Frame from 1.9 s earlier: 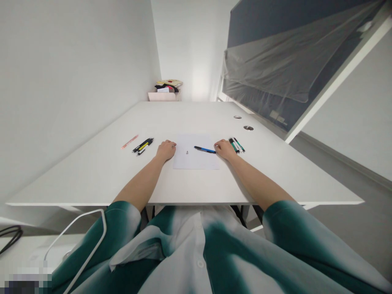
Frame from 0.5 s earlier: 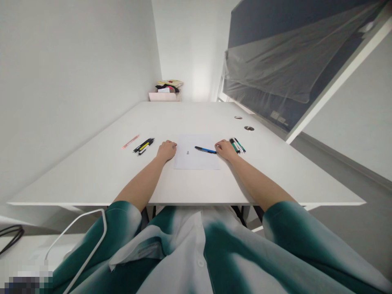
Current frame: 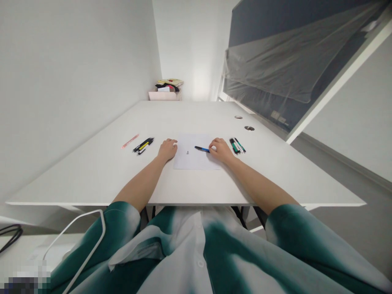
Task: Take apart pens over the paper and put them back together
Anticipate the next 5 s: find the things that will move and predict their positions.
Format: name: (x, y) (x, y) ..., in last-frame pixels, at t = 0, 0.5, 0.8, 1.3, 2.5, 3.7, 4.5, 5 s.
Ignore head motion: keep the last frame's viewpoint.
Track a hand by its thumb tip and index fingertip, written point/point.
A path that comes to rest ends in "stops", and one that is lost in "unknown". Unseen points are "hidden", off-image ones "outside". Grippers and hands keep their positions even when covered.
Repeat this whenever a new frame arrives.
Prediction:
left hand: (175, 145)/(177, 143) (179, 147)/(180, 144) (179, 147)/(180, 144) (183, 147)/(185, 145) (193, 155)/(194, 156) (194, 154)/(195, 155) (190, 153)/(191, 150) (189, 152)/(191, 152)
right hand: (211, 149)/(208, 148) (205, 152)/(204, 153) (205, 153)/(204, 153) (204, 154)/(202, 155) stops

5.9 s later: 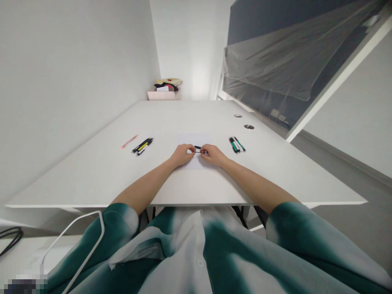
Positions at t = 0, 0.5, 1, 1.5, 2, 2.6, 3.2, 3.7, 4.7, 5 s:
blue pen with black grip: (199, 147) (199, 147) (199, 147) (199, 147) (204, 149) (210, 147) (209, 148) (203, 150) stops
thin ink refill: (199, 152) (199, 153) (198, 153) (198, 151) (193, 149) (189, 148) (190, 148) (191, 150) hidden hidden
small pen tip cone: (194, 152) (195, 153) (195, 153) (191, 151) (186, 149) (183, 148) (183, 148) (189, 150) stops
left hand: (194, 153)/(196, 153) (194, 154)/(197, 153) (195, 154)/(197, 154) (191, 152)/(193, 152) (186, 150)/(188, 151) (183, 149)/(185, 150) (183, 149)/(185, 150) (188, 151)/(191, 151) (190, 152)/(193, 150) (190, 153)/(194, 150)
right hand: (202, 155)/(199, 154) (202, 155)/(198, 156) (200, 155)/(197, 156) (204, 145)/(202, 148) (205, 149)/(204, 148) (211, 148)/(208, 148) (210, 150)/(208, 149) (205, 152)/(202, 151) stops

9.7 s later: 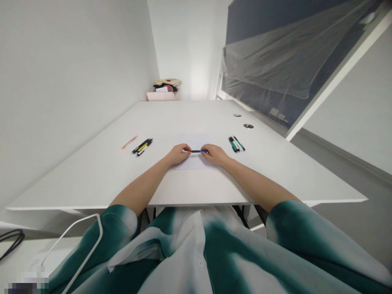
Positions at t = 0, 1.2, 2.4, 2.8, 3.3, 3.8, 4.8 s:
blue pen with black grip: (202, 151) (202, 151) (204, 141) (205, 142) (209, 143) (221, 143) (218, 144)
right hand: (202, 153)/(200, 153) (202, 153)/(200, 151) (215, 131)/(203, 139) (217, 132)/(207, 139) (201, 145)/(199, 146) (210, 143)/(212, 143) (209, 148)/(211, 151)

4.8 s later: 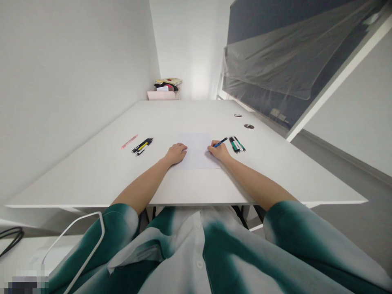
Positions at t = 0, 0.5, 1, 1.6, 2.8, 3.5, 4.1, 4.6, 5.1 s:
blue pen with black grip: (218, 145) (222, 143) (212, 145) (206, 143) (203, 145) (198, 155) (197, 156) (226, 144) (232, 142)
left hand: (185, 152)/(187, 149) (185, 152)/(187, 149) (195, 151)/(198, 146) (191, 148)/(192, 149) (190, 149)/(191, 149) (187, 150)/(189, 150) (187, 150)/(189, 149) (185, 149)/(187, 139) (186, 149)/(188, 143)
right hand: (209, 148)/(211, 151) (212, 143)/(214, 147) (201, 146)/(201, 147) (217, 133)/(206, 142) (213, 137)/(204, 143) (200, 159)/(196, 156) (197, 160)/(193, 157) (222, 146)/(222, 143) (230, 145)/(230, 141)

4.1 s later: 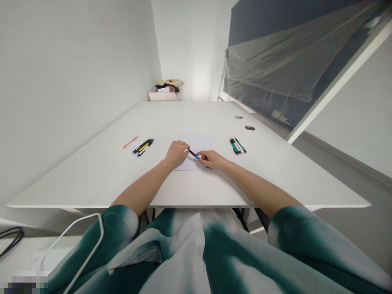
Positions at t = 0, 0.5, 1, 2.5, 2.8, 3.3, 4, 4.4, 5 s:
blue pen with black grip: (198, 158) (227, 145) (233, 144) (233, 147) stops
left hand: (188, 151)/(190, 150) (186, 150)/(188, 140) (187, 151)/(189, 144) (184, 150)/(180, 144) (184, 151)/(179, 145) (184, 151)/(179, 145) (185, 151)/(179, 145) (168, 146)/(161, 141) (150, 145)/(148, 143)
right hand: (198, 161)/(194, 158) (223, 147)/(222, 145) (231, 147)/(231, 142) (209, 150)/(210, 144) (208, 152)/(209, 148) (208, 152)/(209, 148) (208, 152)/(209, 148) (208, 150)/(210, 146) (209, 150)/(209, 149)

